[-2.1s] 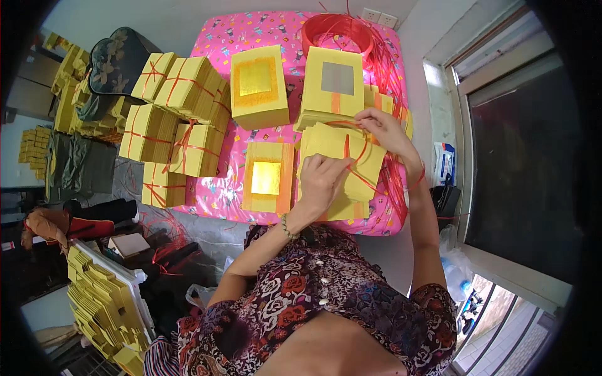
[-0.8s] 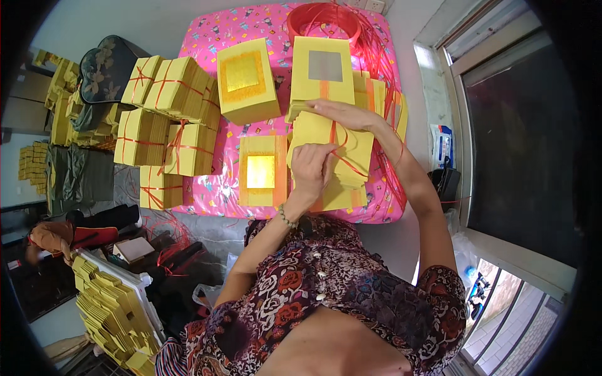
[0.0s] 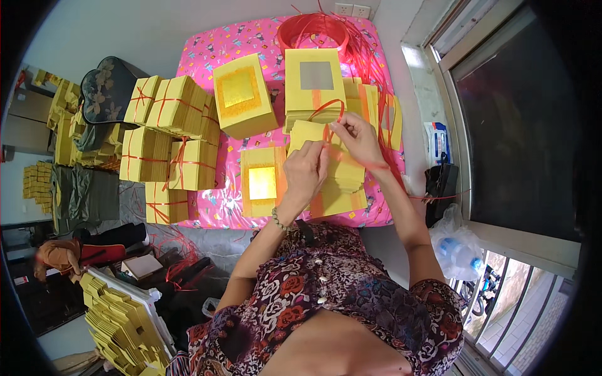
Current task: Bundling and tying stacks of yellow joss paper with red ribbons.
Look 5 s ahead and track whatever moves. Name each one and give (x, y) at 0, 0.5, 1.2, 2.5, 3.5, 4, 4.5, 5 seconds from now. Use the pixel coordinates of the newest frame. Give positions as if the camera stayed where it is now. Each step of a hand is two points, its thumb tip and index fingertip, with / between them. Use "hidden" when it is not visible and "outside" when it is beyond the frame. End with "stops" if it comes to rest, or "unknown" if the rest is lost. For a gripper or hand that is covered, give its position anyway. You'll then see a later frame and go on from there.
stack of plain yellow joss paper: (327, 155) (328, 155) (328, 157) (325, 160) (329, 159) (329, 162) (314, 158) (314, 152)
red ribbon strand: (327, 139) (328, 150) (324, 156) (324, 157) (329, 156) (329, 158) (311, 158) (310, 145)
left hand: (325, 149)/(324, 148) (317, 167)/(322, 164) (313, 162)/(314, 165) (287, 149)/(293, 149) (263, 151)/(268, 147) (288, 155)/(292, 155) (284, 151)/(286, 153) (263, 131)/(266, 132)
right hand: (333, 126)/(339, 131) (340, 125)/(347, 127) (366, 133)/(368, 136) (361, 167)/(357, 171) (364, 166)/(360, 168) (364, 167)/(360, 170) (359, 161)/(354, 161) (368, 124)/(358, 123)

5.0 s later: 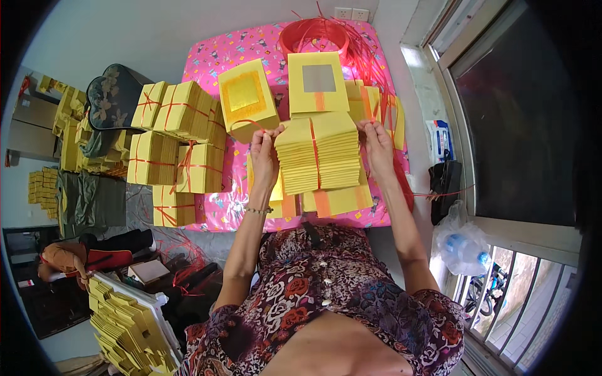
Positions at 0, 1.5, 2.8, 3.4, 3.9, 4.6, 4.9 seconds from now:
stack of plain yellow joss paper: (318, 152) (329, 164) stops
red ribbon strand: (314, 146) (329, 159) (350, 162) (355, 161) (353, 158) (364, 159) (361, 153)
left hand: (267, 133)/(271, 134) (327, 151)/(325, 152) (353, 163)/(357, 157) (352, 163)/(358, 157) (353, 163)/(357, 158) (357, 160)/(361, 160) (353, 155)/(351, 156)
right hand: (370, 123)/(361, 122) (372, 155)/(369, 151) (373, 156)/(370, 157) (362, 153)/(356, 153) (369, 155)/(383, 154) (368, 154)/(378, 158) (365, 155)/(370, 161)

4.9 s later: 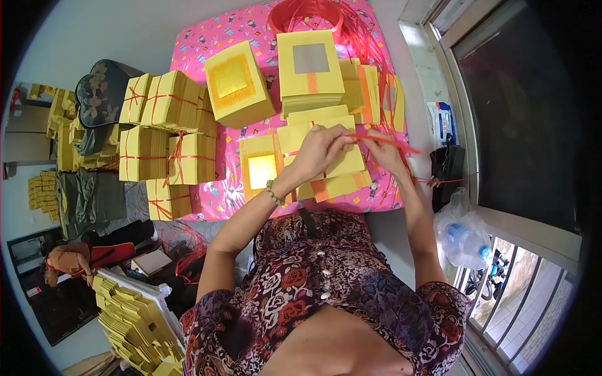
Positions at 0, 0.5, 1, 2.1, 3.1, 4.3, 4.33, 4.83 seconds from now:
red ribbon strand: (357, 137) (357, 133) (356, 138) (347, 142) (343, 145) (310, 152) stops
left hand: (348, 140)/(347, 142) (354, 137)/(348, 135) (352, 137)/(345, 142) (342, 145)/(349, 138) (330, 156)/(331, 149) (276, 159)/(252, 135) (280, 156)/(255, 133) (288, 149)/(267, 127)
right hand: (361, 139)/(367, 145) (360, 139)/(373, 139) (360, 147)/(367, 144) (353, 139)/(346, 132) (364, 139)/(366, 135) (362, 145)/(358, 126) (359, 143)/(356, 125) (344, 145)/(349, 124)

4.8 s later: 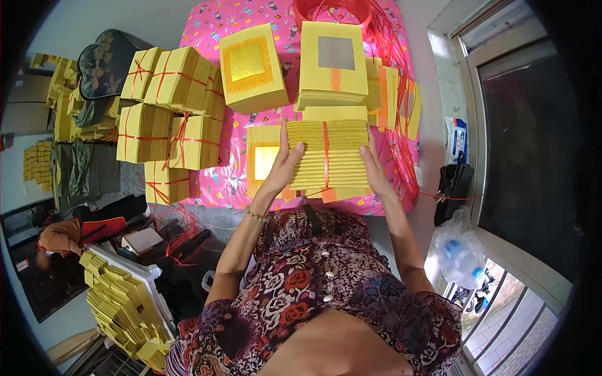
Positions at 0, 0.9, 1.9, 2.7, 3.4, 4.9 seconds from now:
stack of plain yellow joss paper: (327, 155) (327, 150) (327, 149) (329, 148) (294, 152) (348, 152)
red ribbon strand: (326, 153) (326, 149) (324, 148) (326, 147) (277, 151) (346, 152)
left hand: (302, 144)/(282, 117) (308, 171)/(287, 153) (306, 171)/(289, 158) (290, 154)/(293, 147) (230, 172)/(266, 150) (311, 145)/(318, 142)
right hand: (360, 148)/(366, 127) (355, 175)/(367, 152) (353, 174)/(368, 156) (355, 161)/(356, 142) (336, 184)/(340, 154) (373, 152)/(383, 124)

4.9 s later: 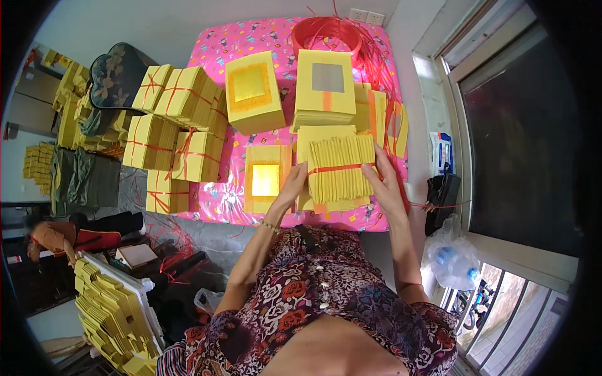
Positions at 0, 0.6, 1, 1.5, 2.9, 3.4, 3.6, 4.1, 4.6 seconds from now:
stack of plain yellow joss paper: (340, 168) (339, 160) (341, 163) (341, 165) (334, 158) (254, 165) (205, 165) (182, 146) (185, 144)
red ribbon strand: (339, 168) (354, 156) (358, 159) (357, 161) (332, 161) (250, 168) (186, 183) (167, 158) (168, 160)
left hand: (307, 163)/(314, 161) (351, 143)/(338, 118) (355, 151)/(341, 133) (355, 150)/(342, 130) (302, 157)/(309, 155) (224, 181)/(246, 164) (192, 197)/(207, 172) (169, 179)/(185, 159) (173, 175)/(188, 165)
right hand: (363, 165)/(372, 140) (358, 157)/(365, 135) (360, 164)/(368, 139) (361, 166)/(368, 142) (365, 162)/(365, 149) (254, 189)/(251, 147) (205, 205)/(193, 167) (194, 149)/(201, 120) (187, 151)/(189, 134)

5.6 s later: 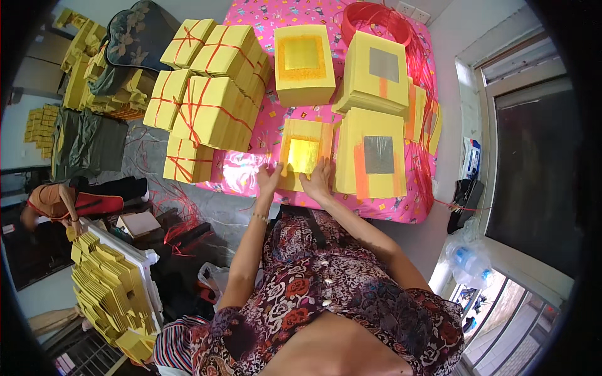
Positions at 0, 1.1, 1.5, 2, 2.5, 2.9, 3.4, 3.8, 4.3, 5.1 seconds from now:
thin stack of gold-foil joss paper: (305, 155) (305, 155) (291, 161) (297, 67) (297, 48) (300, 51) (301, 51) (300, 52) (303, 51) (299, 62)
thick stack of gold-foil joss paper: (304, 63) (304, 63) (304, 63) (304, 63) (304, 63) (304, 63) (304, 63) (304, 63) (307, 93) (302, 103)
left hand: (279, 163)/(268, 164) (296, 161)/(291, 153) (283, 172)/(278, 153) (281, 79)/(277, 70) (279, 61)/(278, 57) (282, 65)/(277, 60) (283, 66)/(276, 60) (283, 68)/(275, 62) (283, 68)/(272, 63) unknown
right hand: (300, 173)/(322, 155) (303, 174)/(332, 160) (299, 182)/(314, 164) (327, 85)/(329, 75) (321, 56)/(324, 55) (322, 60)/(326, 59) (323, 61)/(329, 59) (322, 63)/(333, 60) (325, 62)/(333, 63) (335, 89)/(326, 89)

